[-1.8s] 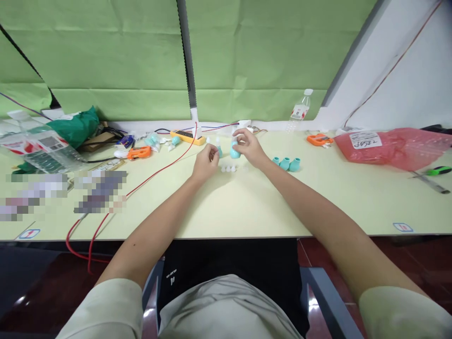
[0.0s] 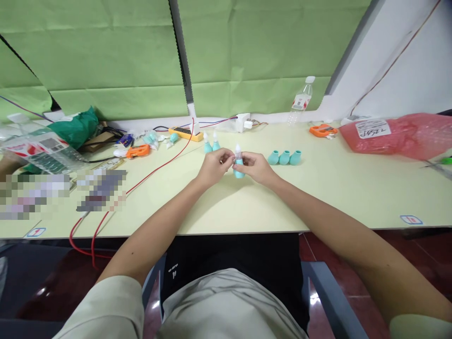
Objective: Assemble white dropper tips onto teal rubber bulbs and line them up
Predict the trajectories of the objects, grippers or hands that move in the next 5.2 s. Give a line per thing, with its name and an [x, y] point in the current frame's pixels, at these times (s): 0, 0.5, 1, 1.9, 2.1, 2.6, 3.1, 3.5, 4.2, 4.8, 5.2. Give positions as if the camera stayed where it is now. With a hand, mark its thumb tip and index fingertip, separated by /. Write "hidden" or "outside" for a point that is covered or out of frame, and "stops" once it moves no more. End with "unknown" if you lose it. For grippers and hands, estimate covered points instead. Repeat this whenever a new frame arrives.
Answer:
teal rubber bulb: [239, 169] [239, 170] [244, 163] [250, 170] hidden hidden hidden hidden hidden [249, 164] [248, 168]
white dropper tip: [238, 151] [234, 152] [234, 150] [244, 170] [239, 174] [250, 158] [251, 157] [251, 156] [250, 156] [241, 161] [239, 165]
left hand: [234, 158]/[234, 160] [230, 160]/[228, 161] [230, 156]/[229, 156] [230, 175]/[232, 177] [221, 162]/[222, 162] [210, 152]/[211, 152] [211, 152]/[211, 152] [211, 153]/[212, 153] [211, 153]/[212, 153] [236, 160]/[234, 163] [240, 158]/[232, 170]
right hand: [233, 170]/[232, 161] [233, 167]/[231, 163] [238, 162]/[237, 158] [245, 178]/[246, 178] [242, 180]/[247, 181] [253, 165]/[254, 167] [254, 165]/[253, 166] [254, 163]/[253, 165] [253, 164]/[251, 165] [240, 166]/[247, 170] [237, 170]/[244, 176]

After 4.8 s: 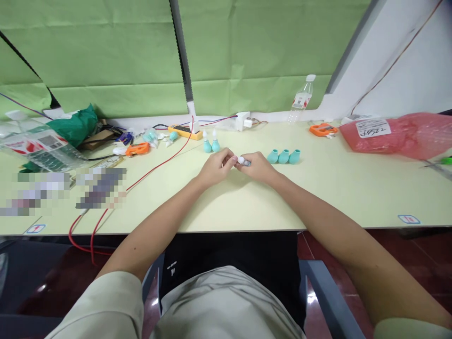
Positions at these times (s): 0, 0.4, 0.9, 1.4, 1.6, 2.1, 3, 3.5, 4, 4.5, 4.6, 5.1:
teal rubber bulb: [248, 163] [247, 167] [249, 165] [255, 156] [256, 158] [253, 159] stops
white dropper tip: [240, 160] [238, 164] [229, 156] [232, 153] [232, 153] [234, 157] hidden hidden hidden hidden hidden hidden
left hand: [235, 159]/[233, 161] [239, 157]/[231, 169] [231, 148]/[223, 158] [234, 151]/[227, 157] [233, 151]/[227, 157] [237, 152]/[231, 160] [241, 154]/[240, 164] stops
right hand: [239, 165]/[247, 169] [236, 169]/[243, 174] [236, 166]/[240, 172] [241, 156]/[242, 153] [240, 157]/[245, 155] [242, 159]/[243, 156] [239, 161]/[241, 158] stops

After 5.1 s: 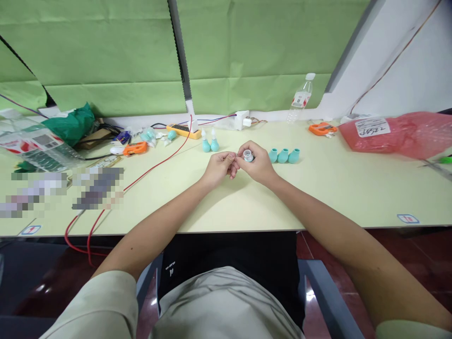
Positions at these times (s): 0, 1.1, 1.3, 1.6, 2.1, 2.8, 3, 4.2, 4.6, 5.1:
teal rubber bulb: [251, 157] [254, 155] [254, 155] [250, 165] [251, 165] [258, 151] [255, 152] [252, 156] [252, 155] [257, 165]
white dropper tip: hidden [233, 155] [233, 155] [233, 156] [234, 157] [235, 169] [235, 177] [235, 177] [235, 177] [231, 158]
left hand: [239, 151]/[238, 162] [239, 152]/[237, 159] [239, 152]/[238, 159] [238, 154]/[238, 158] [236, 157]/[238, 158] [236, 171]/[240, 171] [234, 180]/[235, 184] [233, 180]/[229, 186] [233, 180]/[230, 186] [234, 161]/[231, 160]
right hand: [236, 160]/[241, 157] [238, 156]/[238, 157] [237, 155]/[238, 157] [236, 155]/[238, 159] [236, 155]/[239, 160] [251, 156]/[251, 157] [254, 157]/[254, 158] [251, 160]/[249, 160] [251, 159]/[249, 159] [242, 158]/[244, 160]

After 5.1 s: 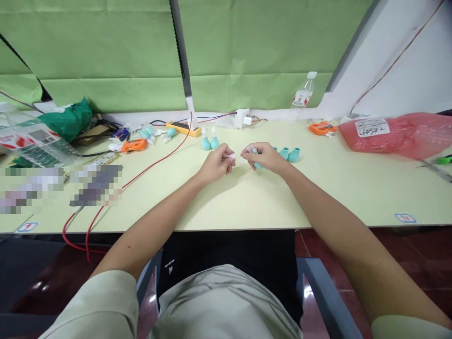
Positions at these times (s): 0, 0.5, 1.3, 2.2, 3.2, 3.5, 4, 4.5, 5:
teal rubber bulb: [257, 163] [252, 164] [251, 158] [245, 161] [238, 168] [238, 165] [242, 158] stops
white dropper tip: [231, 156] [215, 141] [214, 158] hidden hidden hidden [215, 160] stops
left hand: [234, 159]/[232, 158] [218, 143]/[217, 139] [212, 163]/[216, 162] [222, 158]/[221, 157] [233, 157]/[234, 160] [231, 152]/[231, 160] [207, 145]/[212, 138] [209, 153]/[215, 151] [210, 155]/[215, 151]
right hand: [242, 156]/[244, 158] [242, 157]/[241, 161] [242, 160]/[246, 163] [240, 167]/[238, 165] [232, 169]/[234, 172] [233, 170]/[232, 170] [234, 164]/[235, 161] stops

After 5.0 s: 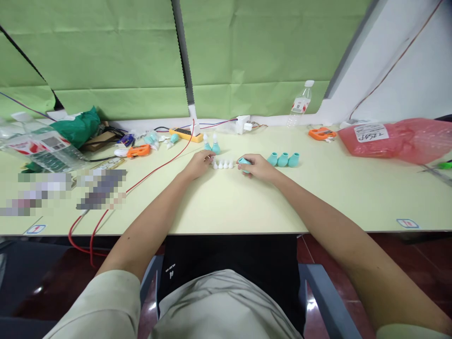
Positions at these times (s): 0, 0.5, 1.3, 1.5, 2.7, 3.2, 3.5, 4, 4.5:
teal rubber bulb: [244, 162] [244, 163] [261, 142] [284, 132] hidden [286, 153] [286, 152] [288, 149] [284, 152]
left hand: [211, 160]/[216, 156] [211, 160]/[218, 156] [206, 159]/[212, 154] [206, 159]/[212, 154] [207, 157]/[212, 154] [208, 156]/[212, 154] [207, 151]/[213, 148] [288, 161]/[285, 151] [278, 162]/[279, 156]
right hand: [237, 167]/[239, 167] [237, 168]/[238, 167] [256, 140]/[256, 138] [285, 129]/[284, 124] unknown

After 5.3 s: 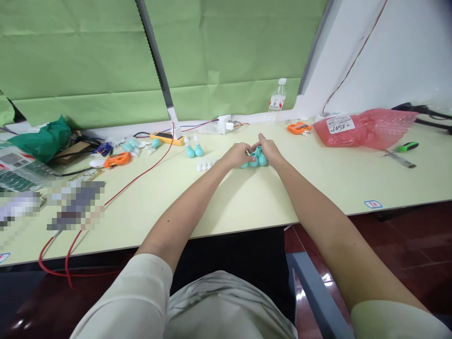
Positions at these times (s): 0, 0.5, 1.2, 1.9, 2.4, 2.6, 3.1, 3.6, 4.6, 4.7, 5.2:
teal bulb with white tip: [190, 150] [190, 150] [190, 150] [190, 150] [190, 150] [190, 150] [191, 152] [197, 147] [209, 169] [212, 170] [213, 168]
left hand: [254, 160]/[253, 155] [256, 160]/[254, 153] [206, 135]/[209, 141] [180, 142]/[185, 147] [177, 143]/[180, 143] [181, 141]/[182, 134] [197, 136]/[197, 137] [190, 133]/[189, 135] [203, 155]/[200, 158] [205, 159]/[205, 162] [208, 159]/[207, 162]
right hand: [259, 131]/[254, 150] [259, 131]/[255, 149] [256, 159]/[252, 156] [258, 158]/[253, 156] [256, 150]/[250, 149] [250, 147]/[247, 148] [245, 150]/[241, 146] [245, 161]/[240, 160] [211, 178]/[213, 174] stops

